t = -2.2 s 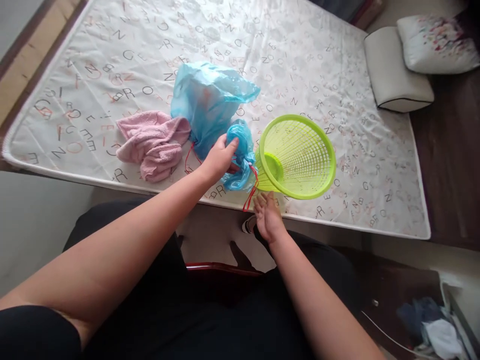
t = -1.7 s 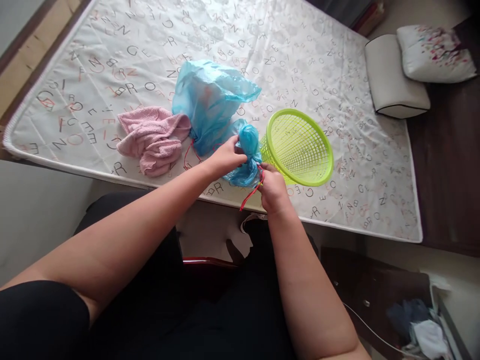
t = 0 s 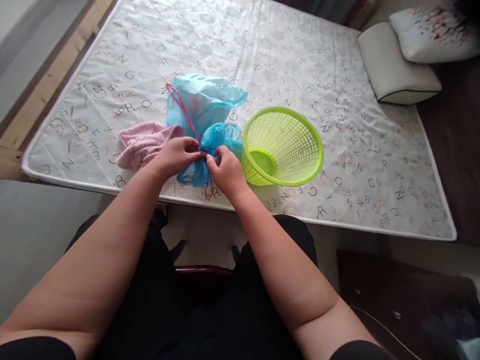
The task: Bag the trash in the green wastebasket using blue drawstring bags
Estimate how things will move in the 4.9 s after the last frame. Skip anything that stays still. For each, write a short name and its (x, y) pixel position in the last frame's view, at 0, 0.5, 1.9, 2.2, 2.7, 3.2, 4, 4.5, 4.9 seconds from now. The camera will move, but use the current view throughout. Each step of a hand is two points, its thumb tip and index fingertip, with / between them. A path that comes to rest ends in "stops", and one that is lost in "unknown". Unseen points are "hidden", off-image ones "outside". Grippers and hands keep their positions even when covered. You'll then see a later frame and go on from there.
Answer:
small blue bag with red drawstring: (211, 150) (211, 164) stops
left hand: (210, 153)/(200, 155) (215, 167)/(207, 171) (211, 161)/(214, 163) (208, 158)/(210, 157) (207, 167)/(212, 161) (212, 157)/(211, 159) unknown
right hand: (207, 155)/(211, 158) (210, 168)/(212, 165) (214, 163)/(211, 159) (218, 157)/(218, 158) (220, 149)/(222, 153) (209, 159)/(217, 158) (214, 158)/(217, 157) (217, 155)/(213, 161) (209, 160)/(216, 162)

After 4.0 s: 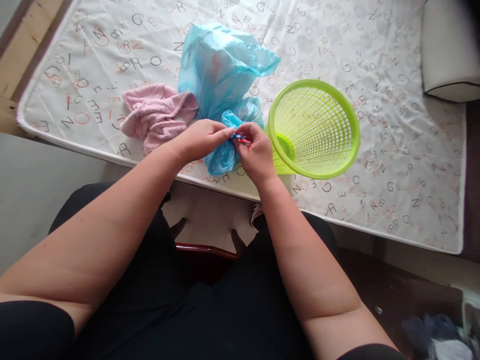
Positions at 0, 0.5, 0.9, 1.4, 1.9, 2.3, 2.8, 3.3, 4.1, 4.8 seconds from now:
small blue bag with red drawstring: (227, 143) (228, 138) (228, 140) (229, 140) (230, 142) (229, 139) (230, 140) (229, 139) (230, 138) (219, 133)
right hand: (231, 134)/(234, 133) (235, 130)/(229, 138) (226, 136)/(232, 140) (232, 140)/(237, 143) (241, 138)/(241, 138) (236, 138)/(238, 139) (235, 138)/(239, 140) (229, 144)/(232, 145) (231, 134)/(233, 139) (225, 142)/(226, 147)

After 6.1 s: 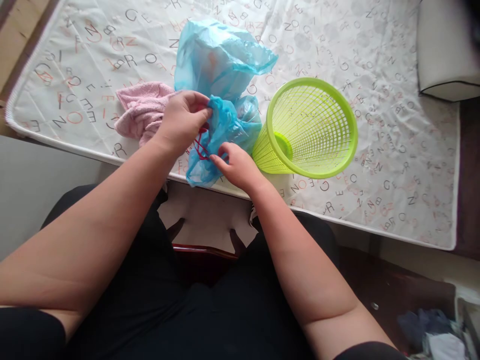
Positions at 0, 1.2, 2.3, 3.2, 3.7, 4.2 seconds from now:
small blue bag with red drawstring: (218, 138) (227, 145) (224, 150) (224, 150) (226, 135) (225, 132)
left hand: (220, 105)/(211, 105) (232, 147)/(227, 139) (231, 155)/(230, 155) (223, 161)/(219, 158) (228, 142)/(224, 144) (225, 137)/(222, 139)
right hand: (212, 157)/(218, 160) (234, 131)/(234, 137) (231, 136)/(230, 140) (235, 128)/(235, 127) (229, 131)/(234, 141) (225, 137)/(230, 139)

